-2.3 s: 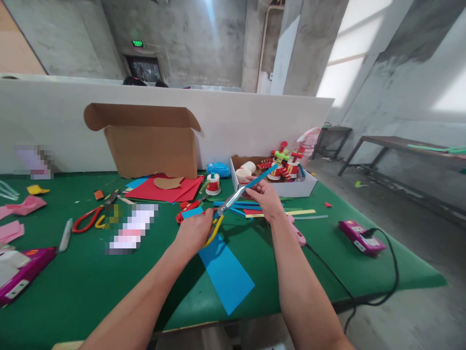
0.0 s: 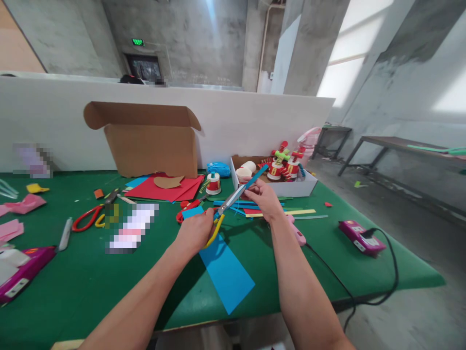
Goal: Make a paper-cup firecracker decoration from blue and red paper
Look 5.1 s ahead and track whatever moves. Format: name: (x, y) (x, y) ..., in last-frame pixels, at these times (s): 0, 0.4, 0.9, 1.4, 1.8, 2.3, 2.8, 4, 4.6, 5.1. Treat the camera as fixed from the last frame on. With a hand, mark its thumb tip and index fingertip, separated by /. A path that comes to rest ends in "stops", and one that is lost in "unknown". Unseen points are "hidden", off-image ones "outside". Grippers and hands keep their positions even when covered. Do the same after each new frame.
long narrow blue paper strip: (245, 187) (245, 187) (245, 187) (245, 186) (245, 187) (243, 191) (243, 192) (239, 195) stops

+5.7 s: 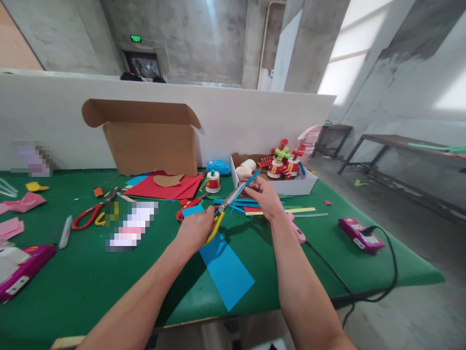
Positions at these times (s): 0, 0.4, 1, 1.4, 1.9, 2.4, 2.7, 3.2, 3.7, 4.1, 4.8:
long narrow blue paper strip: (239, 193) (239, 195) (236, 197) (236, 197) (236, 197) (236, 198) (236, 198) (232, 201) stops
right hand: (243, 189)/(242, 177) (249, 184)/(249, 174) (244, 188)/(243, 177) (244, 188)/(243, 177) (245, 188)/(244, 177) (245, 186)/(244, 181) (245, 186)/(247, 187) (242, 188)/(243, 189) (242, 188)/(244, 189) (242, 187)/(244, 189) (245, 185)/(249, 187)

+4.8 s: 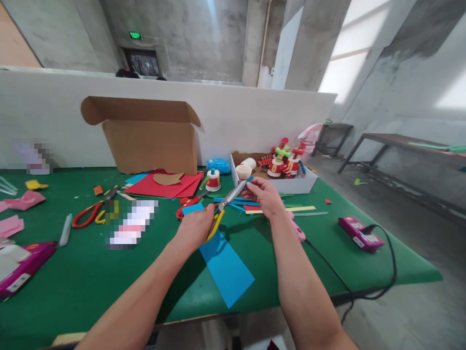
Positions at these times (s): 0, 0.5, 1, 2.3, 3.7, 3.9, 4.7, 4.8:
large scissors with red and yellow handles: (221, 206) (221, 206) (221, 206) (221, 206) (159, 243) stops
long narrow blue paper strip: (232, 200) (231, 200) (231, 200) (230, 201) (233, 244) (234, 247) (234, 256) (234, 257)
left hand: (211, 218)/(211, 212) (211, 217)/(211, 211) (212, 217)/(212, 212) (211, 217)/(211, 212) (156, 254)/(148, 254) (173, 236)/(173, 237) (179, 202)/(177, 207) (184, 200)/(182, 204)
right hand: (246, 184)/(249, 186) (244, 185)/(247, 186) (245, 184)/(248, 186) (245, 183)/(245, 184) (248, 182)/(250, 184) (242, 185)/(244, 188) (232, 192)/(235, 194) (232, 192)/(236, 194)

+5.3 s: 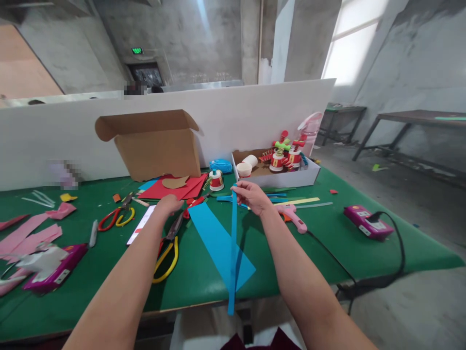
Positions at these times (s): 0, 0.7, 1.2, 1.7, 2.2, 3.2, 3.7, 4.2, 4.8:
long narrow blue paper strip: (234, 243) (236, 243) (238, 240) (235, 241) (228, 217) (221, 215) (240, 195) (235, 215) (224, 226)
left hand: (184, 201)/(179, 207) (222, 222)/(222, 221) (205, 230)/(207, 235) (189, 312)/(190, 304) (238, 197)/(238, 205) (230, 199)/(232, 209) (236, 212)/(236, 223) (218, 187)/(223, 197) (230, 198)/(231, 208)
right hand: (231, 188)/(236, 190) (234, 187)/(238, 188) (238, 184)/(241, 186) (234, 186)/(238, 188) (230, 183)/(229, 185) (221, 194)/(222, 199) (252, 172)/(251, 177) (229, 196)/(232, 201) (224, 192)/(225, 191)

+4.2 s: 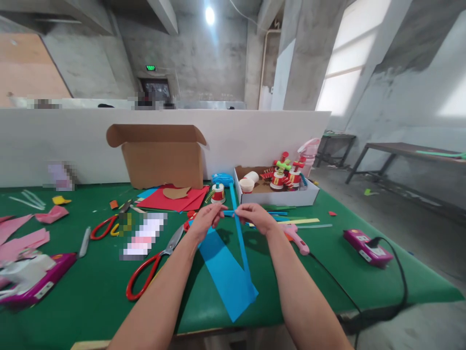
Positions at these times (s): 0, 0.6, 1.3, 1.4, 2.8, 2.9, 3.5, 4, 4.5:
long narrow blue paper strip: (240, 231) (228, 242) (228, 246) (227, 246) (231, 240) (231, 238) (260, 191) (280, 212) (270, 212)
left hand: (224, 202)/(228, 211) (236, 213)/(234, 224) (239, 219)/(236, 229) (240, 219)/(236, 229) (242, 229)/(232, 235) (242, 230)/(231, 236) (217, 201)/(220, 209) (198, 192)/(203, 197) (197, 196)/(199, 201)
right hand: (235, 211)/(236, 216) (230, 207)/(230, 206) (233, 204)/(231, 210) (235, 199)/(231, 210) (229, 210)/(233, 214) (229, 212)/(235, 217) (278, 180)/(281, 188) (293, 203)/(299, 210) (224, 223)/(225, 231)

